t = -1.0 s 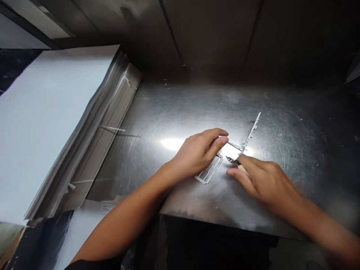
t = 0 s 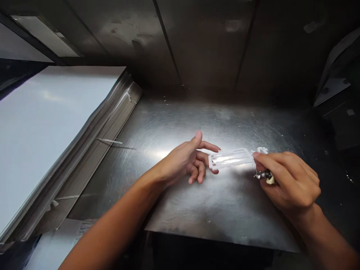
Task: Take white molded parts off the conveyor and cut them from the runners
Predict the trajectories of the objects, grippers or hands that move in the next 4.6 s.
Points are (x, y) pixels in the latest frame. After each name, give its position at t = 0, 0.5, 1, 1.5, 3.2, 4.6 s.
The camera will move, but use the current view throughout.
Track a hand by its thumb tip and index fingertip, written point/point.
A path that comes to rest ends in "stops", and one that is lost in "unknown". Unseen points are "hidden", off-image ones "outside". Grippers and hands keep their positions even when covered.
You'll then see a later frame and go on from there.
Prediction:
side cutters with cream handles: (267, 175) (250, 160) (248, 160) stops
white molded plastic frame: (231, 159) (219, 147) (226, 154) (225, 155) (196, 137) (201, 141)
white wavy plastic runner: (260, 153) (247, 140) (253, 151) (252, 152) (238, 146) (238, 146)
left hand: (212, 132)/(219, 154) (210, 147)/(212, 141) (215, 154)/(220, 148) (215, 154)/(219, 148) (195, 124)/(210, 148) (189, 131)/(214, 151)
right hand: (265, 163)/(254, 158) (249, 162)/(249, 143) (247, 161)/(244, 142) (245, 161)/(247, 140) (243, 166)/(247, 145) (243, 167)/(246, 153)

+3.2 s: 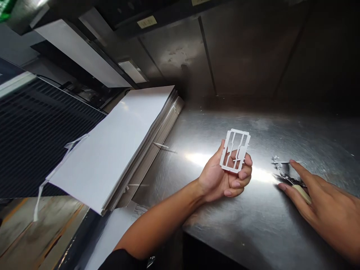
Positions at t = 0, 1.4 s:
left hand: (235, 138)/(250, 164) (225, 142)/(253, 168)
right hand: (287, 188)/(292, 162) (287, 189)/(290, 172)

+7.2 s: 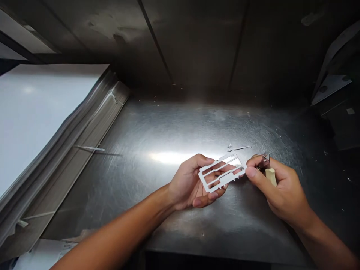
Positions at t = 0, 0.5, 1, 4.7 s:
white molded plastic frame: (222, 173) (226, 178) (226, 181) hidden
left hand: (214, 158)/(241, 175) (221, 159)/(242, 179) (242, 179)/(245, 187) unknown

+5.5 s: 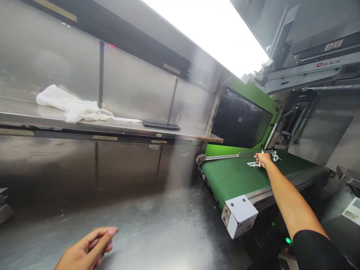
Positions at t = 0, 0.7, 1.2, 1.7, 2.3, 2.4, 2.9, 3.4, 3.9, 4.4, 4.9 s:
side cutters with cream handles: (260, 160) (236, 172) (189, 198) (144, 250) (170, 223) (171, 222) (168, 222) (168, 222) (164, 224) (165, 224) (168, 225)
white molded plastic frame: hidden hidden (174, 231) outside outside outside outside outside outside outside outside
white molded plastic frame: (253, 164) (220, 171) (164, 184) (123, 232) (142, 244) (144, 249) (152, 248) (155, 242) (153, 242) (157, 247) (155, 244)
white wavy plastic runner: hidden hidden (167, 207) (120, 264) outside outside outside outside outside outside outside

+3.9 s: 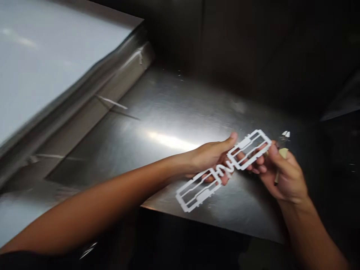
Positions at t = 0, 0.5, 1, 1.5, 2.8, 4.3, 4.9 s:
side cutters with cream handles: (284, 147) (291, 150) (289, 152) (287, 152) (324, 145) (338, 151) (347, 153)
white molded plastic frame: (199, 190) (198, 197) (197, 198) (196, 194) (228, 145) (218, 141) (227, 149)
white molded plastic frame: (249, 149) (252, 157) (250, 153) (250, 152) (293, 130) (287, 135) (306, 136)
white wavy plastic runner: (224, 169) (225, 173) (227, 174) (226, 171) (261, 139) (253, 137) (268, 144)
left hand: (240, 128)/(253, 172) (249, 135)/(251, 178) (250, 133)/(251, 176) (246, 130)/(252, 174) (238, 111)/(245, 147) (218, 103)/(234, 141) (245, 125)/(245, 160)
right hand: (270, 145)/(266, 160) (279, 149)/(268, 165) (270, 148)/(264, 156) (268, 148)/(263, 154) (300, 136)/(301, 147) (318, 138)/(307, 153) (322, 139)/(309, 152)

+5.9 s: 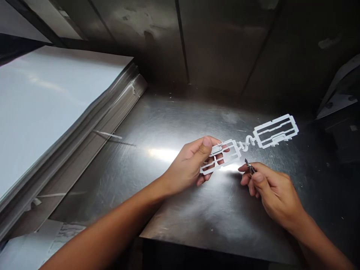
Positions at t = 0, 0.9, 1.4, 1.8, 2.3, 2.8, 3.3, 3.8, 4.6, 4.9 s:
side cutters with cream handles: (251, 170) (249, 169) (250, 169) (223, 190) (238, 183) (279, 165) (256, 164) (253, 166) stops
white molded plastic frame: (219, 156) (223, 166) (224, 166) (194, 193) stops
white molded plastic frame: (276, 131) (288, 150) (282, 150) (248, 163) (230, 137) (226, 156) (225, 151) (227, 156) stops
white wavy plastic runner: (246, 143) (255, 157) (253, 157) (226, 178) (225, 170) (250, 165) (254, 146) (258, 153) (260, 156) (260, 155)
left hand: (220, 135)/(223, 153) (229, 151)/(233, 164) (229, 151)/(232, 164) (236, 166)/(234, 164) (232, 157)/(219, 163) (231, 156)/(223, 145) (223, 144)/(214, 147) (227, 149)/(217, 152) (228, 152)/(219, 153) (226, 152)/(221, 153)
right hand: (251, 170)/(240, 175) (247, 169)/(249, 188) (247, 170)/(254, 188) (217, 198)/(229, 201) (225, 188)/(234, 183) (256, 163)/(256, 169) (255, 166)/(253, 149) (251, 166)/(251, 144) (250, 166)/(254, 142) (251, 166)/(262, 139)

